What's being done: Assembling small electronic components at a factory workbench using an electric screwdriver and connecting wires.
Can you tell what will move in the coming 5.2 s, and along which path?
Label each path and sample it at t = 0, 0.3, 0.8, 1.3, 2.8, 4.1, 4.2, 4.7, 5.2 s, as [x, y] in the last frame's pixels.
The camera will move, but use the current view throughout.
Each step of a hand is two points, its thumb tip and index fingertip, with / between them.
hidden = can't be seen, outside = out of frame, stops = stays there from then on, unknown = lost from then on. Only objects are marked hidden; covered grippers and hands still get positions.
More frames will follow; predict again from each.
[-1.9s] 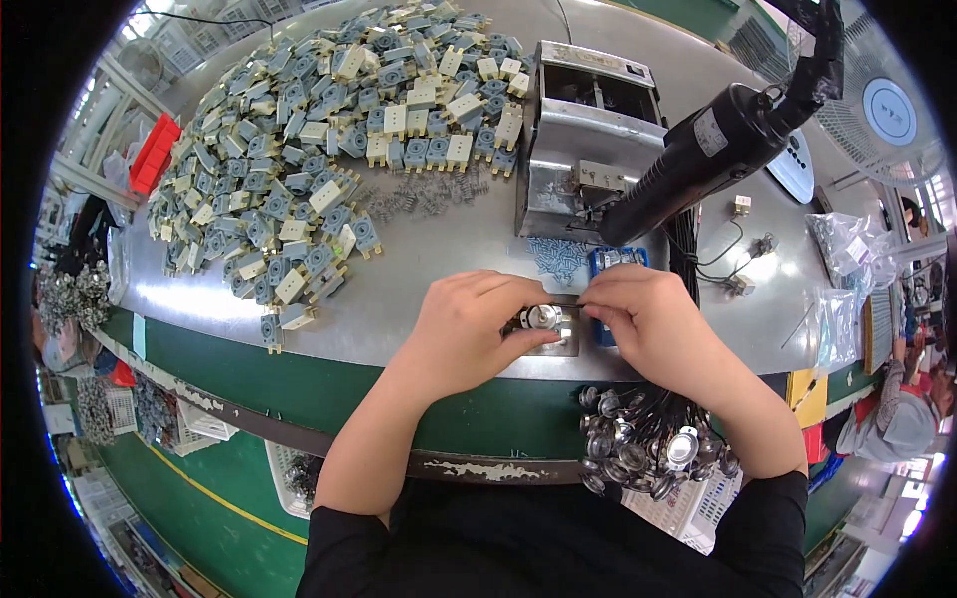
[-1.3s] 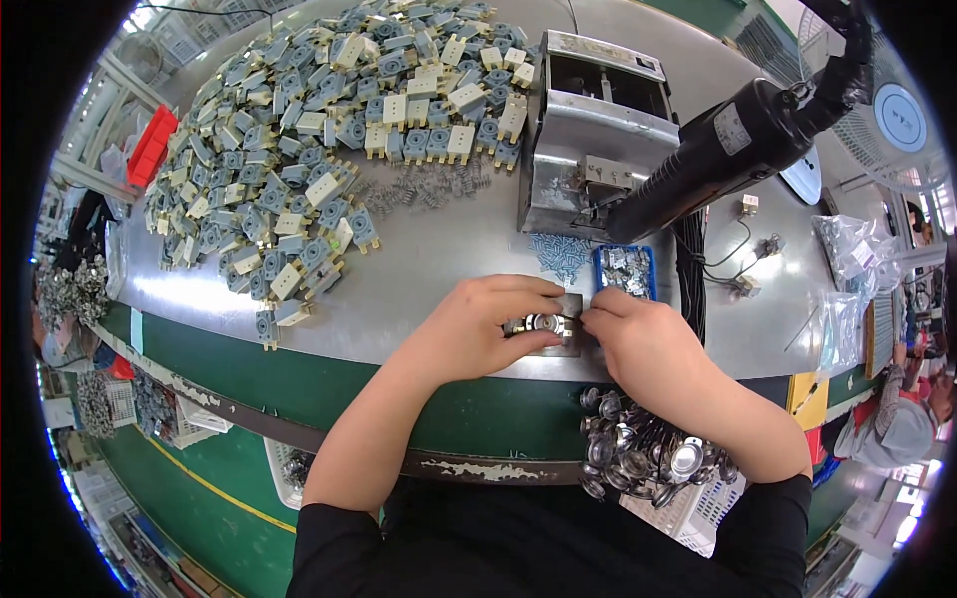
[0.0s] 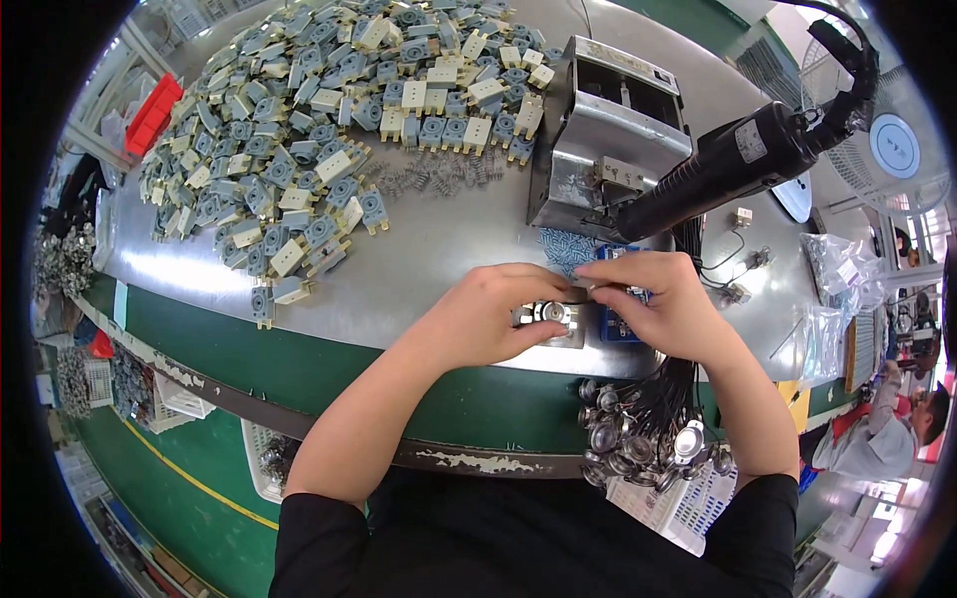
black electric screwdriver: [721, 167] [721, 167] [721, 167] [721, 167] [755, 127] [723, 239] [716, 241] [704, 279] [767, 216]
right hand: [604, 294]/[588, 281] [592, 292]/[583, 285] [581, 300]/[572, 286] [579, 298]/[564, 276] [841, 166]/[723, 70] [829, 296]/[661, 138] [821, 299]/[656, 143] [812, 313]/[644, 148] [886, 306]/[750, 83]

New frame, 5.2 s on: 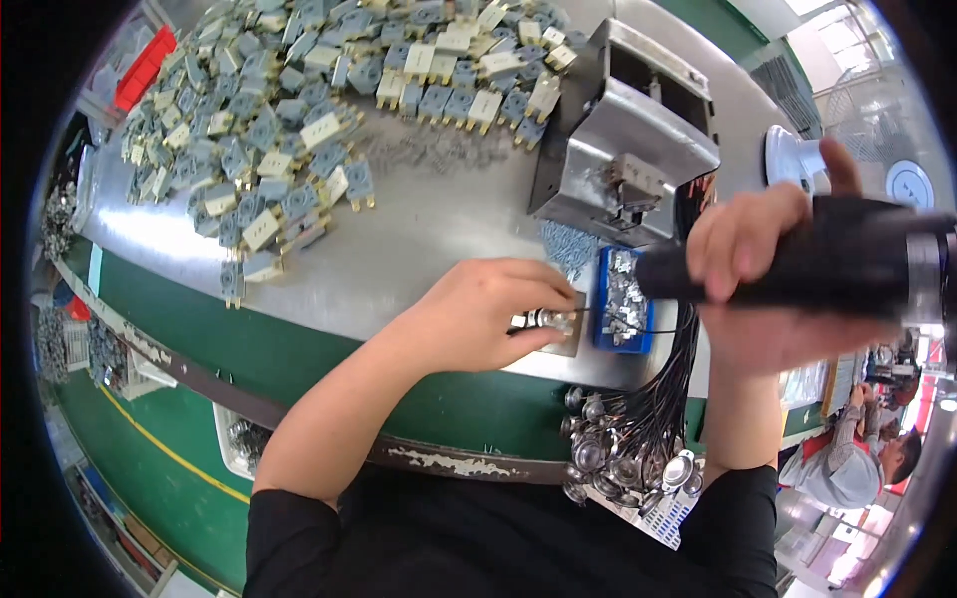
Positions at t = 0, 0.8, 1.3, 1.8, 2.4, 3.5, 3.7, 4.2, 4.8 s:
black electric screwdriver: [800, 260] [763, 156] [785, 175] [775, 165] [764, 179] [716, 278] [710, 283] [765, 229] [683, 168]
thermostat assembly with metal cap and black wire: [541, 318] [545, 322] [545, 321] [546, 319] [539, 320] [521, 321] [518, 323] [539, 326] [545, 352]
left hand: [546, 336]/[564, 311] [545, 344]/[556, 315] [548, 343]/[559, 315] [549, 342]/[560, 313] [548, 342]/[558, 308] [555, 345]/[555, 311] [555, 345]/[555, 314] [554, 342]/[560, 308] [539, 356]/[547, 333]
right hand: [898, 377]/[812, 119] [856, 196]/[753, 85] [877, 226]/[773, 95] [869, 214]/[768, 92] [878, 226]/[742, 92] [778, 380]/[613, 202] [735, 382]/[612, 199] [872, 329]/[733, 100] [605, 330]/[621, 280]

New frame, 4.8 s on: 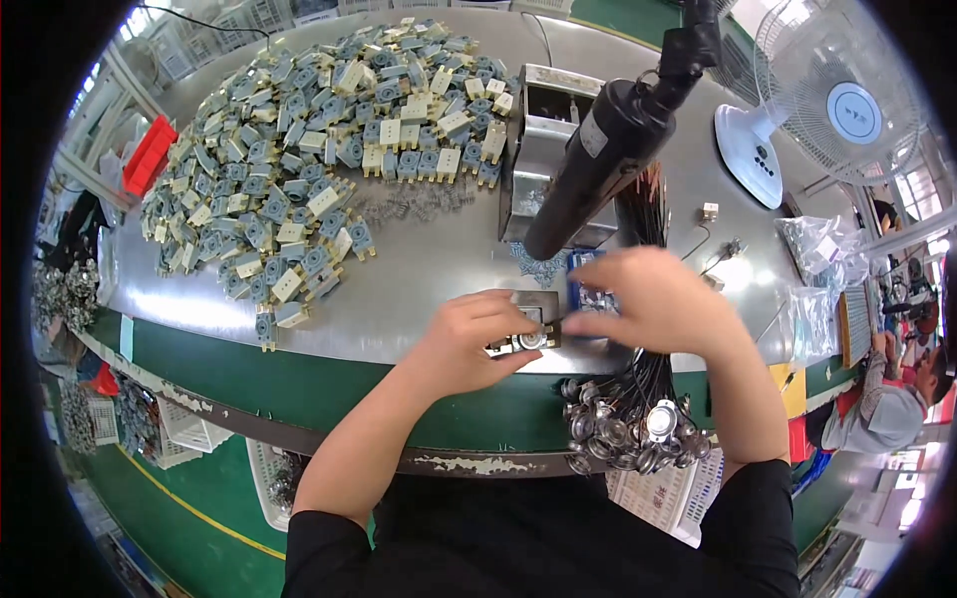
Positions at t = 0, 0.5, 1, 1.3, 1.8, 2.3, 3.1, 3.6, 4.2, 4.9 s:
thermostat assembly with metal cap and black wire: [525, 339] [533, 320] [759, 155] [685, 178] [695, 185] [700, 183] [700, 183] [700, 183] hidden hidden
round metal cap with black wire: hidden hidden hidden hidden hidden hidden [609, 445] [506, 327] [506, 307] [550, 331]
left hand: [531, 353]/[532, 330] [526, 332]/[514, 309] outside outside outside [590, 499]/[616, 427] [614, 471]/[627, 427] [551, 342]/[538, 290] [519, 315]/[509, 306] [542, 335]/[567, 313]
right hand: [573, 313]/[583, 271] [543, 335]/[540, 298] [748, 160]/[734, 170] [689, 173]/[693, 188] [696, 190]/[702, 192] [671, 342]/[684, 346] [754, 305]/[729, 295] [567, 334]/[584, 329] [565, 328]/[545, 309] [582, 322]/[576, 321]

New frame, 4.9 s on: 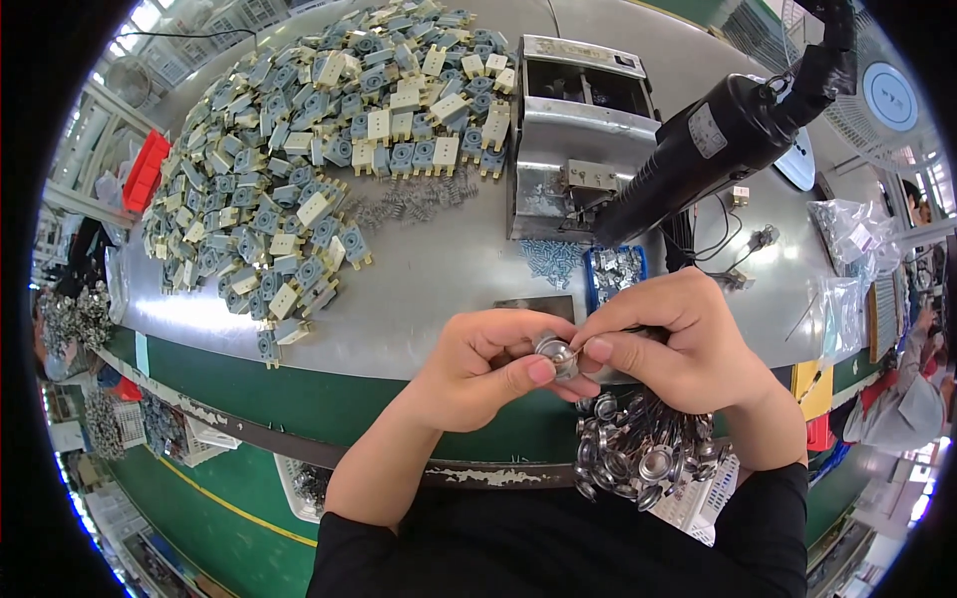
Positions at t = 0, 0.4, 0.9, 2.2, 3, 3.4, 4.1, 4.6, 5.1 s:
round metal cap with black wire: [556, 357] [561, 353] [546, 368] [553, 370] [543, 316] [544, 324] [536, 305] [533, 296] [652, 228]
gray and cream switch body: [293, 330] [293, 330] [293, 330] [293, 330] [293, 330] [293, 330] [290, 333] [367, 376] [510, 384]
left hand: [547, 362]/[578, 330] [560, 369]/[575, 335] [556, 381]/[573, 359] [541, 366]/[574, 358] [544, 323]/[562, 324] [550, 333]/[567, 339] [316, 329]/[294, 313] [382, 401]/[346, 364] [508, 402]/[490, 367]
right hand: [592, 351]/[586, 347] [575, 361]/[588, 353] [555, 365]/[582, 357] [613, 361]/[566, 348] [594, 332]/[566, 305] [597, 343]/[568, 317] [641, 315]/[641, 289] [629, 312]/[636, 302] [641, 264]/[648, 262]

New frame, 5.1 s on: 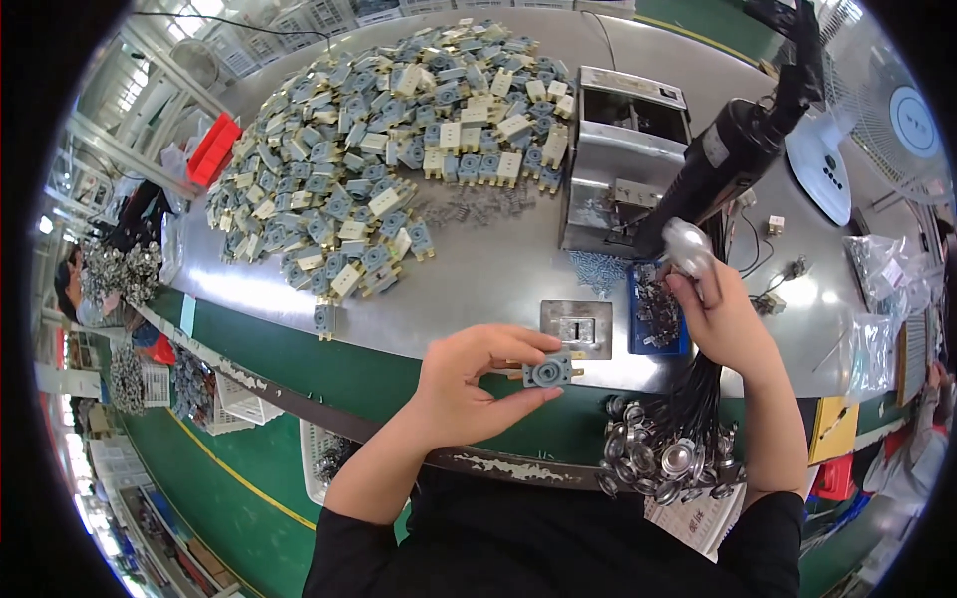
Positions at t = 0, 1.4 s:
round metal cap with black wire: [686, 247] [807, 293]
gray and cream switch body: [547, 371] [576, 327]
left hand: [544, 390]/[532, 351] [586, 356]/[580, 324]
right hand: [676, 279]/[682, 278] [707, 281]/[709, 279]

